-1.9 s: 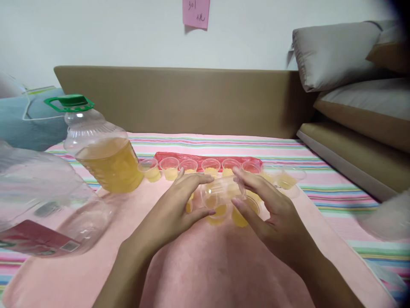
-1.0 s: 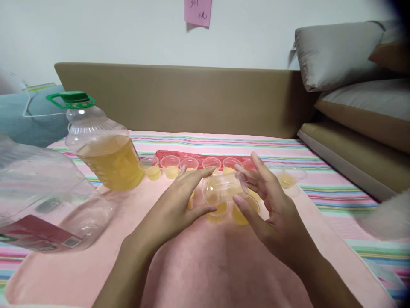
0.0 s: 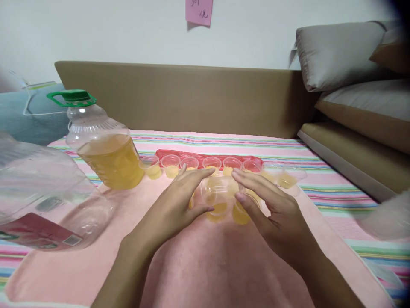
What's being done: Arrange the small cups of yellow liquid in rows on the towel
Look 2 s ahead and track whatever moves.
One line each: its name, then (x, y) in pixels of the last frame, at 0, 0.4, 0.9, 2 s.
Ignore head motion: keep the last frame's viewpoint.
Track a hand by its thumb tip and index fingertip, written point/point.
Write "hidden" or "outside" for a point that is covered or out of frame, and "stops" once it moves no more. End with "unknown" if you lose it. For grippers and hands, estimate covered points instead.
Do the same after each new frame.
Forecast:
right hand: (239, 193)/(237, 166) (243, 192)/(245, 161) (242, 193)/(236, 171) (242, 196)/(259, 155)

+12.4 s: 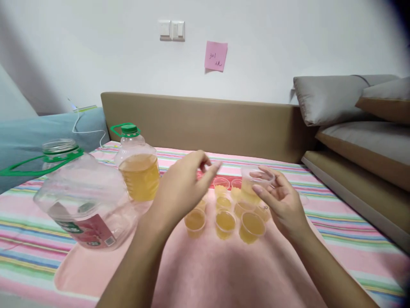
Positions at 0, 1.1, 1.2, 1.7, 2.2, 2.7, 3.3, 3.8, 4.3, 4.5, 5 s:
small clear plastic cup: (254, 184) (241, 189) (240, 189) (242, 189) (243, 190) (242, 190) (241, 191) (238, 192) (239, 191) (240, 190) (261, 194)
left hand: (220, 162)/(210, 172) (175, 181)/(173, 181) (177, 181)/(176, 182) (178, 182)/(177, 185) (179, 184)/(178, 186) (178, 184)/(177, 186) (178, 186)/(178, 188) (179, 186)/(179, 189) (180, 187)/(179, 190) (180, 186)/(179, 189) (190, 186)/(188, 189)
right hand: (253, 185)/(259, 169) (240, 195)/(239, 177) (239, 196)/(238, 178) unknown

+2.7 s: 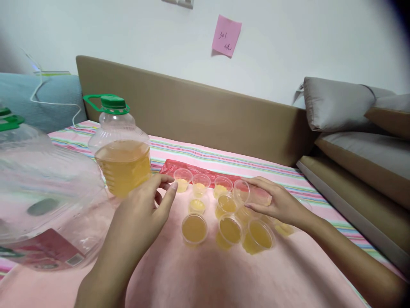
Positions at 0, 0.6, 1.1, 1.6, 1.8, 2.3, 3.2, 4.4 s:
small clear plastic cup: (251, 194) (250, 195) (246, 196) (248, 195) (249, 194) (273, 200) (269, 201) (266, 197)
left hand: (178, 184)/(175, 186) (178, 186)/(176, 188) (179, 187)/(177, 189) (181, 188)/(177, 190) (181, 187)/(177, 190) (194, 188)/(189, 190) (265, 216)/(258, 180) (253, 208)/(252, 177)
right hand: (245, 204)/(241, 182) (245, 204)/(238, 180) (242, 204)/(236, 186) (243, 204)/(239, 183) (243, 203)/(240, 183) (269, 208)/(265, 186) (268, 207)/(259, 190) (273, 202)/(270, 184)

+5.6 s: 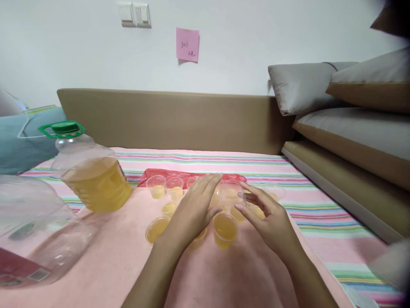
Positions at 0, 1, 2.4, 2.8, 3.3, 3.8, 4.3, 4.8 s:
small clear plastic cup: (229, 196) (228, 194) (228, 196) (228, 196) (228, 197) (230, 191) (232, 175) (229, 190)
left hand: (219, 207)/(224, 177) (215, 202)/(220, 176) (215, 203)/(224, 177) (216, 203)/(225, 177) (215, 203)/(226, 184) (215, 199)/(224, 178) (215, 187)/(225, 165) (219, 199)/(221, 182)
right hand: (238, 202)/(239, 183) (239, 204)/(248, 174) (240, 206)/(238, 185) (241, 205)/(237, 187) (239, 207)/(237, 187) (241, 199)/(256, 164) (242, 184)/(255, 146) (239, 194)/(250, 160)

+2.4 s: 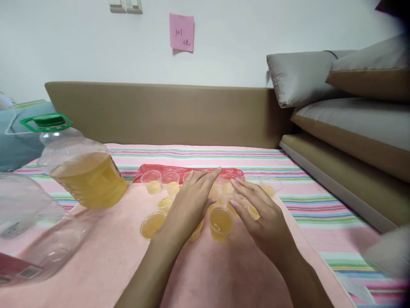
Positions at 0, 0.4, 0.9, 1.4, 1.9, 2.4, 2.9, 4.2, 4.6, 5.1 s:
small clear plastic cup: (224, 190) (223, 190) (223, 191) (225, 185) (227, 168) (224, 184) (225, 178) (230, 180) (225, 184) (221, 189)
left hand: (211, 197)/(220, 171) (211, 197)/(220, 171) (211, 198)/(222, 178) (210, 193)/(219, 172) (211, 181)/(220, 159) (215, 194)/(217, 176) (211, 188)/(217, 169) (109, 187)/(107, 203) (111, 199)/(110, 211) (115, 201)/(116, 213)
right hand: (235, 200)/(233, 178) (236, 199)/(232, 181) (234, 201)/(232, 181) (235, 192)/(252, 156) (237, 177)/(250, 137) (234, 187)/(245, 152) (237, 186)/(245, 157) (245, 186)/(249, 164) (239, 190)/(241, 169) (236, 193)/(233, 174)

